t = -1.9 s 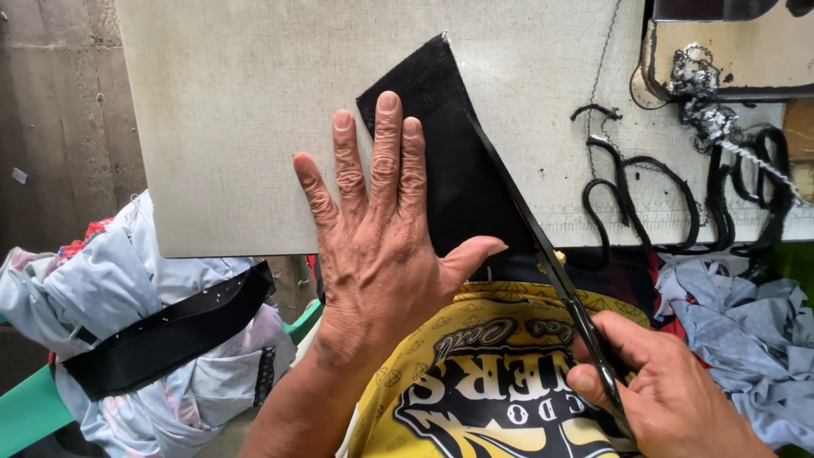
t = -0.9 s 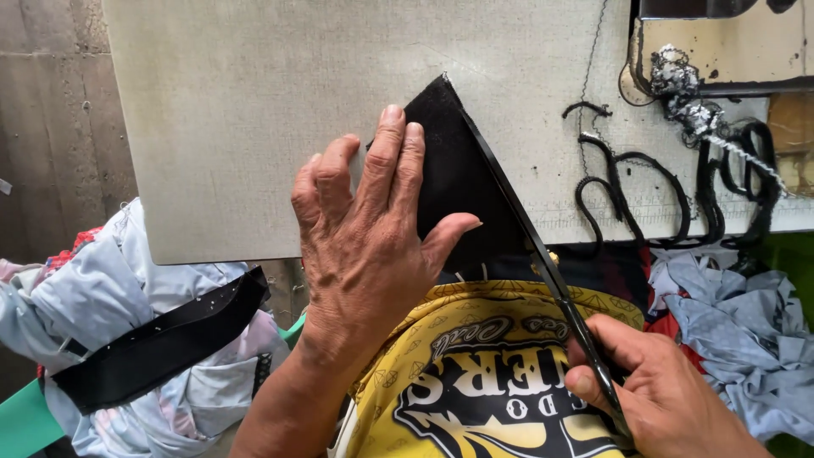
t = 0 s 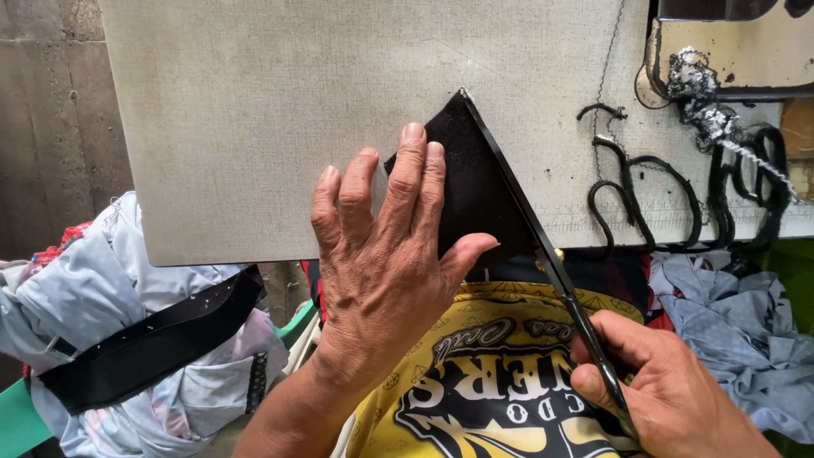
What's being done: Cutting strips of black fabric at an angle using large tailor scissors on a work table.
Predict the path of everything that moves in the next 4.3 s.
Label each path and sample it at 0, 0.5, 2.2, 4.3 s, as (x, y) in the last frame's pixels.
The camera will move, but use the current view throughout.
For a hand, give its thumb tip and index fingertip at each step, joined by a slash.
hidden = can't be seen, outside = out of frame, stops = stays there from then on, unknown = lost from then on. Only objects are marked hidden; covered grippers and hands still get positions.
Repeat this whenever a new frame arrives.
large black tailor scissors: (553, 261) (550, 252) hidden (624, 263)
black fabric strip: (471, 188) (464, 192) outside outside
left hand: (502, 235)/(436, 149) (501, 242)/(436, 152) outside outside
right hand: (574, 360)/(586, 378) (566, 348)/(574, 357) (693, 292)/(648, 294) (662, 345)/(640, 348)

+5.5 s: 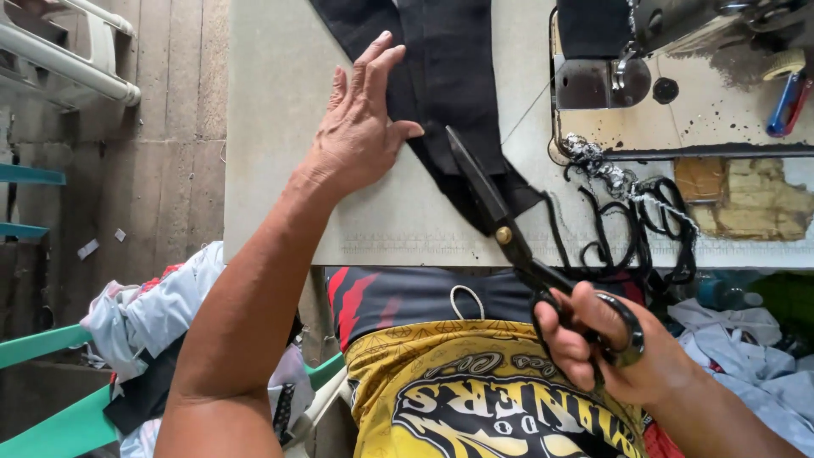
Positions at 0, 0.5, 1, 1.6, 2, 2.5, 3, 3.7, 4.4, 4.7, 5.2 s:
large black tailor scissors: (511, 242) (563, 273) (605, 358) (560, 329) (554, 322) (586, 335) (615, 379) (566, 340) (555, 342) (554, 341) (547, 332)
black fabric strip: (413, 108) (402, 139) (417, 182) (417, 182) (417, 182) (417, 182) (426, 182) (424, 188) (421, 187) stops
black fabric strip: (452, 70) (524, 101) (524, 140) stops
left hand: (416, 128)/(401, 51) (435, 182)/(443, 129) (437, 273)/(428, 255) (412, 270)/(402, 274) (411, 274)/(399, 279) (402, 245)/(395, 219) (466, 256)/(425, 154) (469, 260)/(416, 156) (471, 257)/(415, 155) (471, 256)/(414, 156) (479, 276)/(424, 173)
right hand: (585, 289)/(542, 329) (622, 362)/(583, 373) (676, 418)/(650, 440) (629, 376)/(616, 396) (623, 373)/(622, 384) (655, 402)/(656, 415) (668, 438)/outside (591, 427)/(585, 418) (569, 429)/(570, 418) (571, 430)/(580, 435) (555, 414)/(570, 423)

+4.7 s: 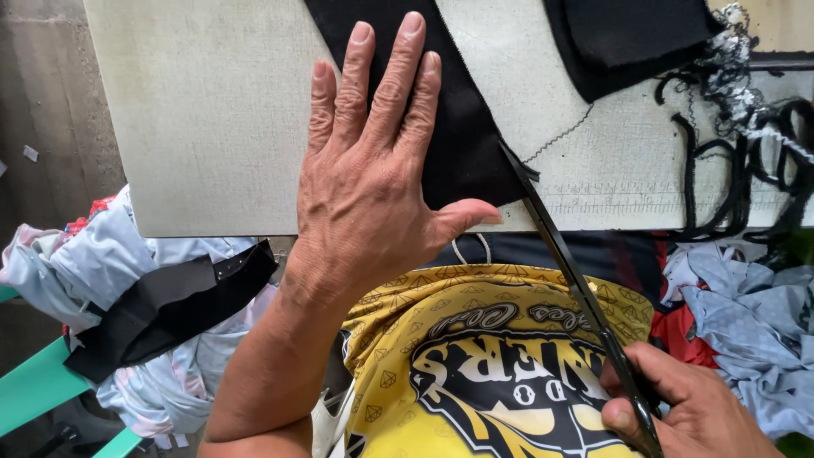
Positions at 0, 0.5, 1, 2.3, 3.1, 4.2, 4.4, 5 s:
large black tailor scissors: (581, 290) (578, 284) (581, 285) (571, 279) (568, 274) (565, 269) (560, 260) (558, 253)
black fabric strip: (435, 102) (429, 102) (428, 113) (438, 120) (439, 129) (420, 101) stops
left hand: (516, 214)/(434, 55) (525, 241)/(450, 84) (533, 247)/(462, 102) (495, 211)/(400, 59) (516, 244)/(418, 104) (524, 274)/(438, 144) (521, 287)/(446, 155) (525, 290)/(453, 165)
right hand: (600, 390)/(603, 388) (586, 379)/(597, 382) (609, 393)/(588, 371) (584, 378)/(583, 373) (576, 374)/(571, 356) (573, 373)/(580, 378) (573, 363)/(567, 360) (566, 352)/(553, 334)

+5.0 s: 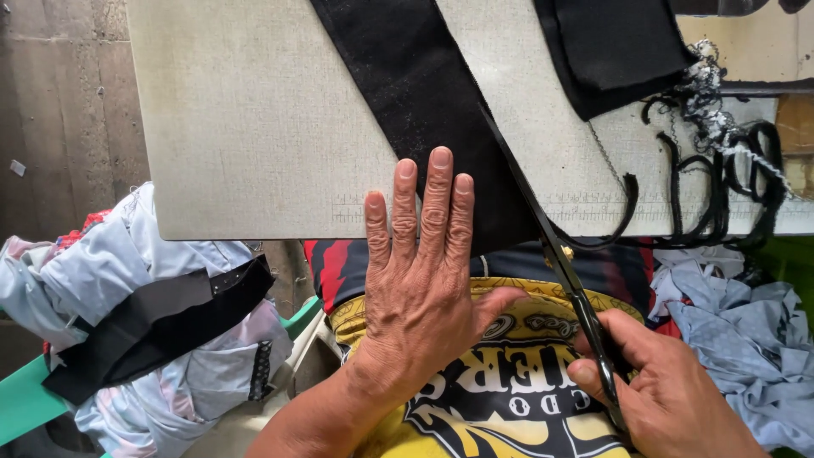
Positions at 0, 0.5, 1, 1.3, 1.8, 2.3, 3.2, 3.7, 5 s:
black fabric strip: (432, 114) (443, 120) (443, 123) (439, 124) (435, 120) (437, 119) (439, 134) (438, 135) (445, 150)
left hand: (531, 297)/(466, 176) (478, 176)/(408, 39) (497, 215)/(422, 82) (503, 224)/(420, 97) (517, 252)/(431, 122) (526, 290)/(454, 160) (482, 200)/(416, 76) (482, 199)/(412, 77) (499, 240)/(433, 135)
right hand: (571, 357)/(556, 341) (587, 357)/(568, 347) (580, 354)/(561, 338) (584, 361)/(585, 372) (575, 352)/(553, 330) (573, 355)/(562, 345) (574, 356)/(572, 356) (563, 355)/(556, 350) (560, 357)/(551, 338)

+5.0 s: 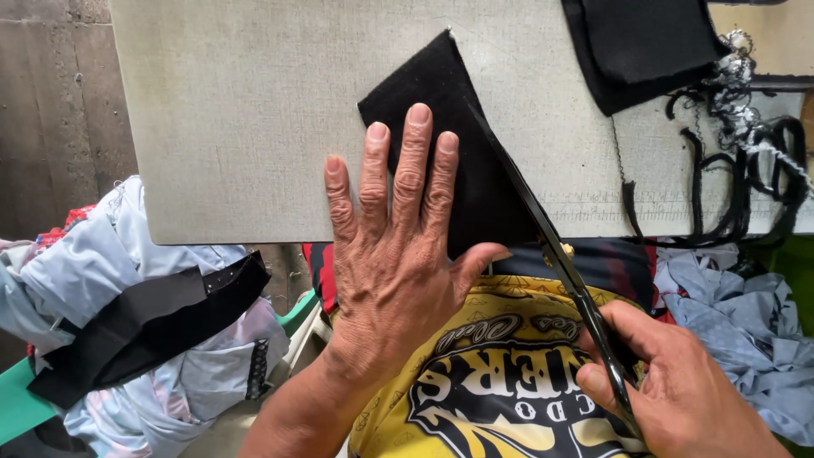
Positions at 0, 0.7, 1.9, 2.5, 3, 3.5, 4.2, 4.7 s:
large black tailor scissors: (560, 258) (561, 258) (556, 243) (553, 232) (574, 262) (589, 215) (612, 278) (621, 261)
black fabric strip: (460, 153) (461, 153) (466, 159) (469, 162) (385, 215) (125, 350) (152, 435) (152, 435)
black fabric strip: (649, 45) (649, 45) (649, 45) (649, 45) (649, 45) (646, 27) (643, 2) (581, 24)
black fabric strip: hidden hidden hidden hidden hidden hidden (576, 66) (523, 127)
left hand: (514, 246)/(449, 137) (514, 247)/(463, 156) (507, 256)/(470, 169) (503, 270)/(470, 168) (377, 175)/(347, 175) outside outside (537, 66)/(534, 15)
right hand: (574, 363)/(562, 343) (571, 361)/(575, 360) (561, 344)/(580, 359) (565, 331)/(587, 351) (616, 349)/(605, 362) (643, 288)/(613, 294) (666, 363)/(623, 371) (694, 356)/(632, 361)

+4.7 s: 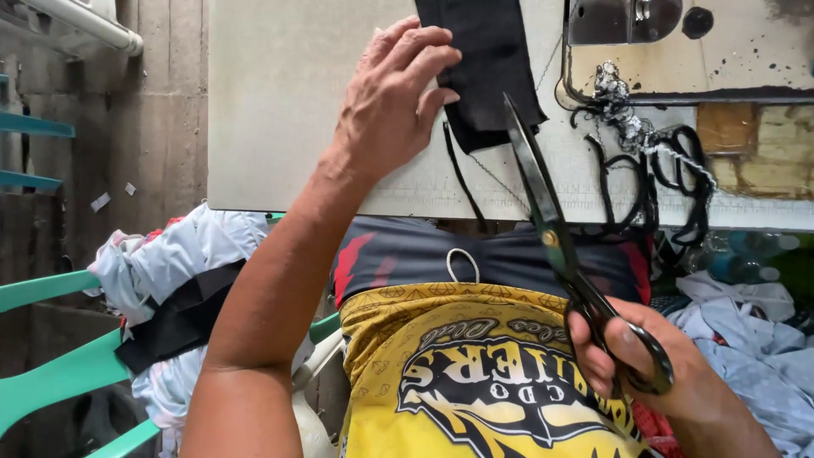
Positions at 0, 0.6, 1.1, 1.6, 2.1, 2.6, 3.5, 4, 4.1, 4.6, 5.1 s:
large black tailor scissors: (556, 244) (581, 278) (612, 267) (601, 256) (608, 244) (613, 244) (644, 223) (602, 192) (604, 193) (614, 329) (584, 319)
black fabric strip: (490, 61) (482, 96) (482, 96) (482, 96) (482, 96) (462, 103) (426, 119) (565, 74) (568, 73) (578, 112) (578, 112)
black fabric strip: (466, 135) (436, 114) (436, 114) (436, 114) (436, 114) (448, 176) (354, 94) (398, 115) (393, 121) (423, 158) (431, 161)
left hand: (458, 88)/(455, 57) (455, 209)/(460, 207) (451, 201)/(463, 199) (428, 210)/(429, 210) (426, 213)/(441, 227) (460, 158)/(433, 101) (399, 170)/(357, 150) (427, 184)/(404, 121) (425, 182)/(393, 118) (461, 195)/(413, 103) (474, 195)/(422, 108)
right hand: (611, 322)/(574, 339) (642, 344)/(621, 371) (705, 328)/(678, 346) (699, 312)/(679, 323) (699, 300)/(705, 305) (694, 315)/(670, 338) (703, 301)/(661, 326) (664, 262)/(628, 291) (656, 266)/(622, 288) (689, 434)/(664, 436) (610, 405)/(604, 395)

